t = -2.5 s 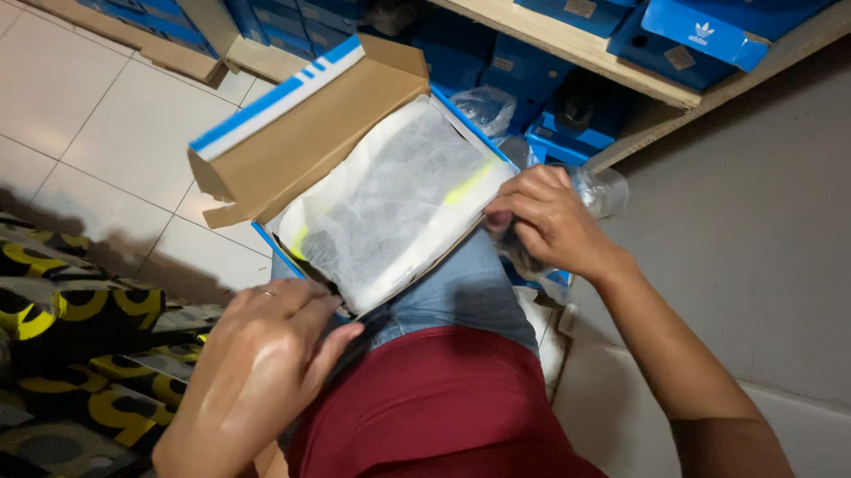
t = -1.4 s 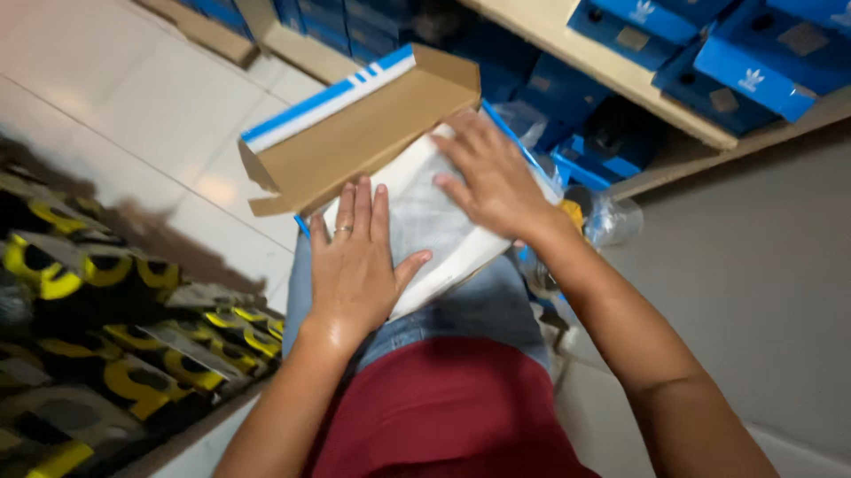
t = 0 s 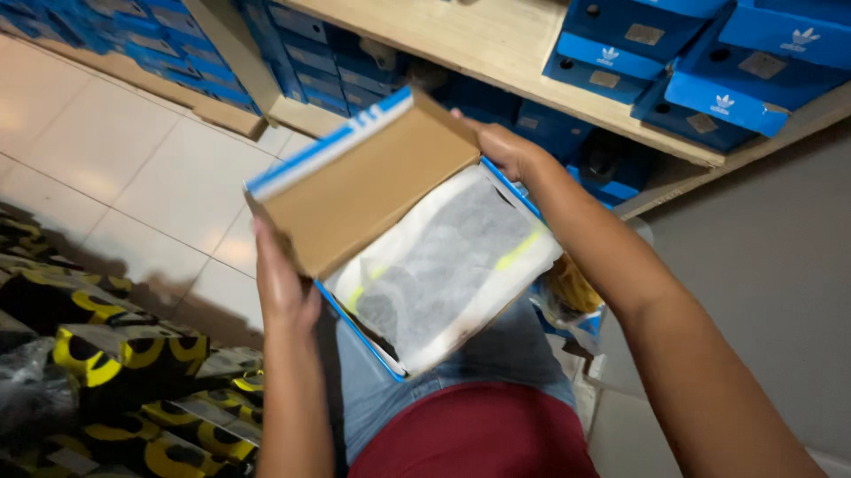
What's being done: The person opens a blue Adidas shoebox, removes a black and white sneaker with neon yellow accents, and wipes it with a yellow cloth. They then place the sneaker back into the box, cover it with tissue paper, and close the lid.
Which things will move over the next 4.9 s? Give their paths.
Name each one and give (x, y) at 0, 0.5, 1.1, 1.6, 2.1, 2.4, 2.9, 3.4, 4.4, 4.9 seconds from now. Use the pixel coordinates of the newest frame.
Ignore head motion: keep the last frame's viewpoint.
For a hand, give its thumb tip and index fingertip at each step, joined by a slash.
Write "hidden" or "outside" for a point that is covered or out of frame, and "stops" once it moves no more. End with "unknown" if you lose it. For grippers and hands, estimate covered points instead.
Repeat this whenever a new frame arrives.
blue Adidas shoebox: (412, 239) (431, 213) (441, 224) (444, 256) (439, 254) (438, 250) (431, 242) (425, 235) (436, 235) (437, 237)
left hand: (259, 219)/(288, 202) (286, 151)/(307, 123) (305, 213)/(304, 165) (335, 391)/(343, 232) (381, 352)/(355, 265) (376, 329)/(356, 274) (415, 321)/(406, 260) (405, 307)/(416, 264) (421, 281)/(417, 248) (400, 243)/(321, 190)
right hand: (448, 116)/(443, 142) (549, 141)/(512, 130) (557, 197)/(560, 156) (595, 218)/(543, 206) (534, 316)/(557, 216) (528, 299)/(551, 237) (517, 285)/(540, 226) (489, 295)/(485, 250) (500, 300)/(492, 267) (520, 249)/(540, 198)

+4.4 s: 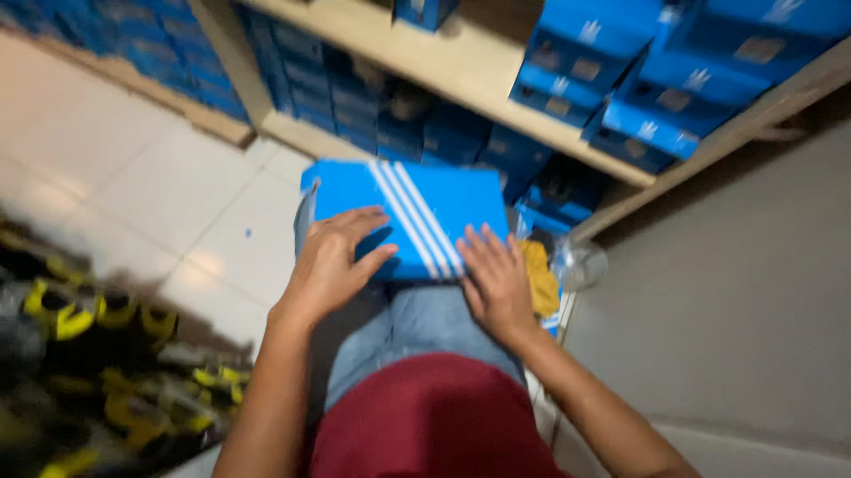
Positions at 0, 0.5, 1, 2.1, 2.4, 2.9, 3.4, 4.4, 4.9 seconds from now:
blue Adidas shoebox: (410, 219) (411, 225) (409, 224) (426, 216) (433, 211) outside outside outside outside
left hand: (394, 254)/(392, 227) (378, 224)/(311, 177) (367, 218)/(316, 187) (364, 206)/(347, 195) (427, 244)/(373, 219) outside outside outside outside
right hand: (463, 285)/(456, 251) (482, 241)/(501, 201) (494, 226)/(501, 196) (525, 236)/(516, 246) (517, 249)/(507, 234) (634, 46)/(671, 44) (656, 10)/(684, 1) (610, 7)/outside (634, 60)/(634, 52)

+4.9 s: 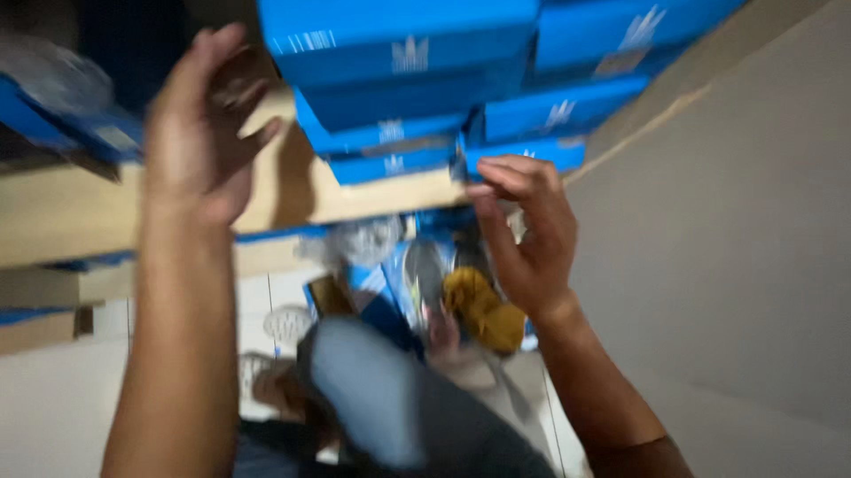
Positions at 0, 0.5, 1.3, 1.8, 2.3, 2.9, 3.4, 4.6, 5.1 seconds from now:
blue Adidas shoebox: (362, 305) (362, 305) (346, 315) (343, 315) (307, 322) (292, 332) (302, 332) outside outside
left hand: (207, 49)/(236, 39) (261, 352)/(269, 347) (194, 383)/(207, 375) (200, 375)/(221, 364) (175, 388)/(191, 375) (162, 414)/(168, 402) (251, 358)/(213, 374) outside outside
right hand: (487, 203)/(477, 181) (428, 313)/(418, 303) (349, 330)/(380, 298) (335, 323)/(384, 293) (320, 324)/(344, 269) (300, 337)/(336, 287) (345, 363)/(372, 306) (372, 429)/(356, 400) (398, 413)/(413, 356)

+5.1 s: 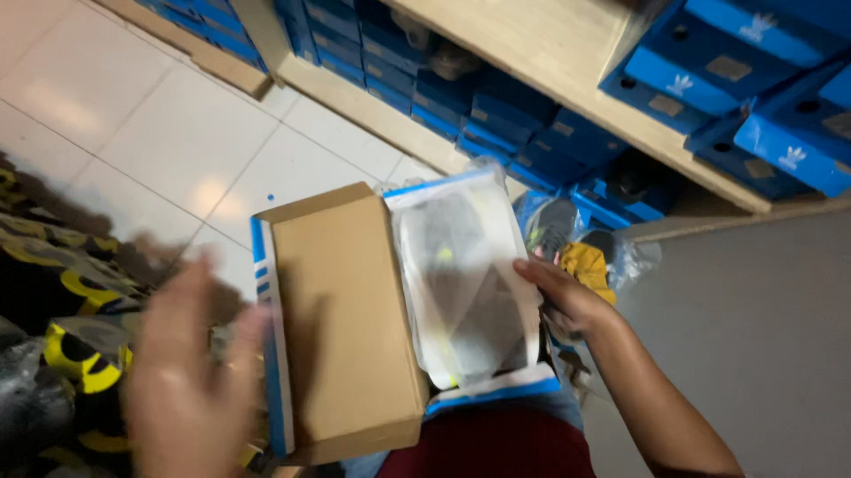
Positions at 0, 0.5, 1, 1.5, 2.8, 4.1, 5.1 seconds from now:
blue Adidas shoebox: (406, 305) (410, 300) (415, 304) (415, 304) (415, 304) (433, 247) (387, 247)
white tissue paper: (465, 281) (455, 254) (377, 255) (357, 265) (357, 273) (371, 192) (371, 192)
black sneaker with neon yellow accents: hidden (497, 290) (497, 290) (497, 290) (508, 278) (533, 262) (489, 296)
left hand: (267, 319)/(212, 263) (476, 299)/(468, 288) (324, 305)/(320, 299) (299, 349)/(291, 344) (408, 374)/(374, 282) (449, 343)/(431, 313) (355, 332)/(353, 322)
right hand: (521, 271)/(536, 257) (531, 270)/(519, 255) (516, 281)/(547, 210) (553, 253)/(555, 240) (486, 299)/(478, 230) (492, 267)/(492, 209) (497, 303)/(477, 254)

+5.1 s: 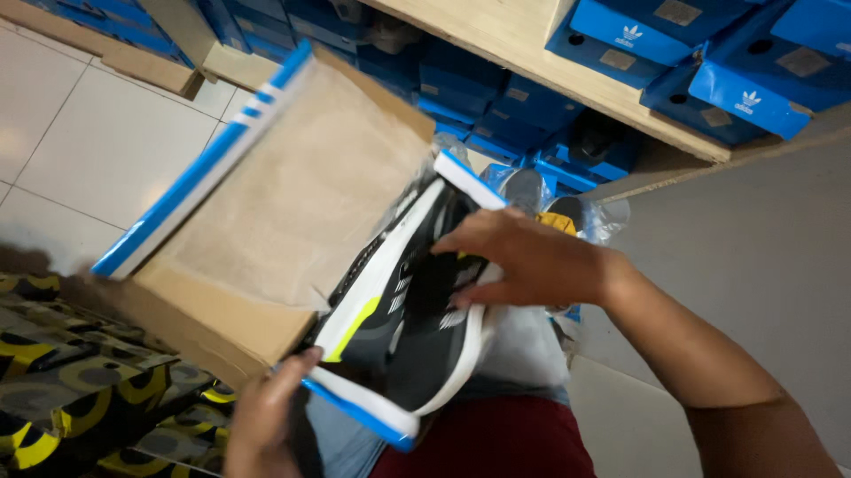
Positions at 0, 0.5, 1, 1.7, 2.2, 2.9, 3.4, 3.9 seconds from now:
blue Adidas shoebox: (339, 259) (350, 271) (345, 274) (318, 289) (318, 289) (318, 289) (318, 289) (410, 251)
black sneaker with neon yellow accents: (445, 312) (437, 326) (443, 302) (532, 216) (384, 298) (263, 296) (271, 290) (214, 311)
left hand: (315, 358)/(315, 344) (304, 333)/(294, 310) (299, 365)/(287, 381) (361, 313)/(347, 286) (353, 338)/(375, 284) (268, 391)/(306, 294) (276, 397)/(312, 291) (361, 334)/(352, 382)
right hand: (459, 312)/(432, 260) (448, 311)/(444, 269) (430, 329)/(421, 296) (595, 163)/(586, 126) (449, 278)/(472, 242) (396, 331)/(357, 290) (520, 395)/(516, 362) (461, 366)/(444, 328)

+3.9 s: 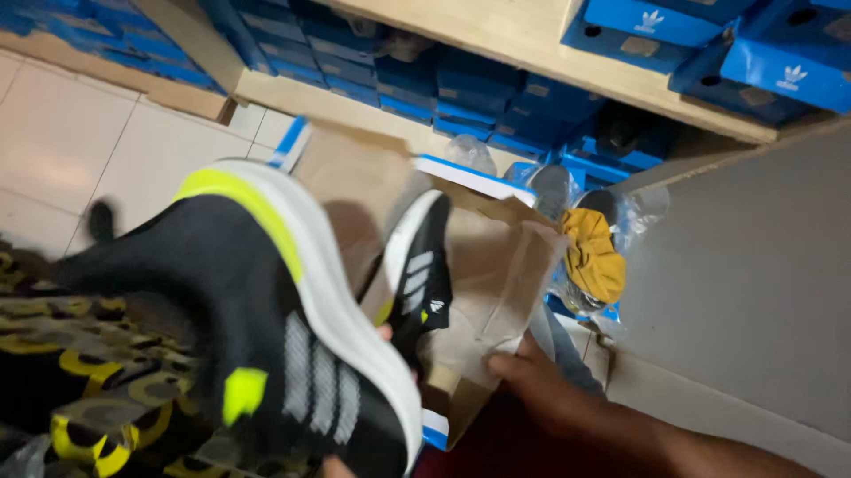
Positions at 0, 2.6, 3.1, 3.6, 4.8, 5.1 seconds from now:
blue Adidas shoebox: (425, 272) (415, 191) (410, 200) (392, 185) stops
black sneaker with neon yellow accents: (253, 332) hidden hidden hidden (408, 267) (400, 270)
yellow cloth: (593, 255) (593, 255) (593, 255) (593, 255) (683, 201) (637, 225)
right hand: (490, 378)/(472, 338) (467, 269)/(468, 258) (435, 264)/(437, 257) (441, 243)/(437, 236) (740, 202)/(733, 204) (713, 205)/(709, 206)

